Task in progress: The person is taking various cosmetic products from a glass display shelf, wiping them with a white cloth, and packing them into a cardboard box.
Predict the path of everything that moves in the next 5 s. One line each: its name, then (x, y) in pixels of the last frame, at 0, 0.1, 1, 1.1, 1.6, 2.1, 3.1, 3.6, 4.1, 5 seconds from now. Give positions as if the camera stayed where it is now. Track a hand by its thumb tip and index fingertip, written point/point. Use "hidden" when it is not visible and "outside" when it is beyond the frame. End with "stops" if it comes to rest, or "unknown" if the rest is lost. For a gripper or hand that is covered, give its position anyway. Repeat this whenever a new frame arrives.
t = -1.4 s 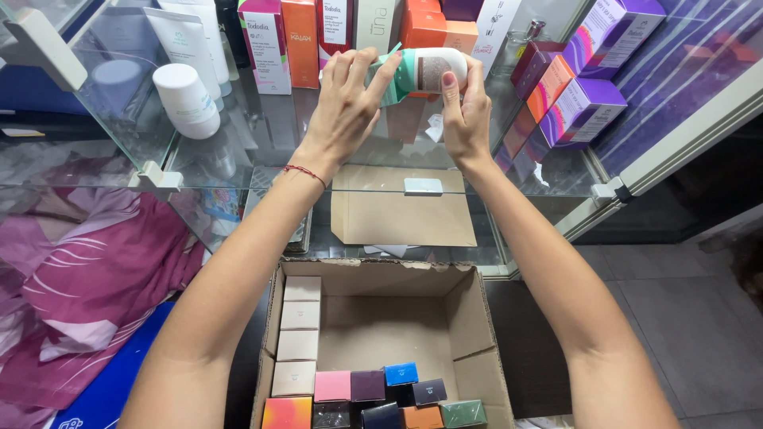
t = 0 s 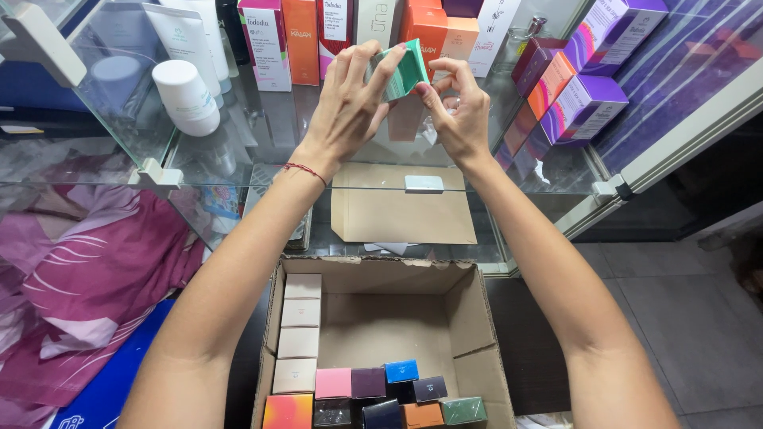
mint green cosmetic box: (397, 72) (399, 69) (398, 80) (398, 80) (393, 83) (399, 86) (372, 83) (363, 75) (364, 82) (375, 88)
white cloth: (449, 106) (449, 106) (441, 119) (441, 121) (435, 123) (450, 70) (373, 74) (370, 118) (404, 43) (396, 60)
left hand: (382, 99)/(401, 48) (387, 95)/(398, 42) (390, 107)/(401, 72) (394, 107)/(398, 66) (393, 104)/(398, 58) (411, 111)/(396, 54) (359, 61)/(385, 59) (349, 46)/(383, 64) (368, 61)/(379, 65) (370, 58)/(380, 63)
right hand: (418, 83)/(430, 69) (414, 85)/(429, 67) (416, 96)/(415, 84) (415, 94)/(408, 78) (407, 100)/(400, 80) (444, 90)/(460, 43) (388, 78)/(371, 62) (392, 126)/(370, 118) (422, 50)/(407, 25) (402, 68)/(379, 46)

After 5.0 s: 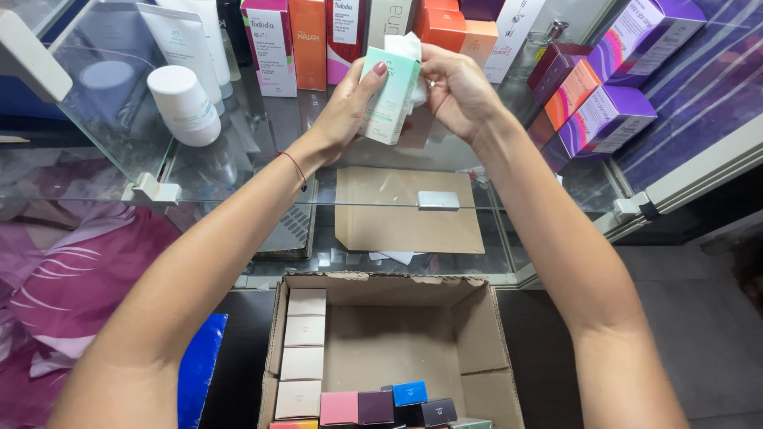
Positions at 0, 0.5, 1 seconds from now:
mint green cosmetic box: (387, 95) (369, 73) (383, 74)
white cloth: (410, 66) (385, 139) (428, 122)
left hand: (384, 65)/(393, 69) (359, 60)/(365, 43) (383, 71)/(376, 62)
right hand: (417, 74)/(393, 50) (372, 127)/(363, 119) (439, 106)/(406, 99)

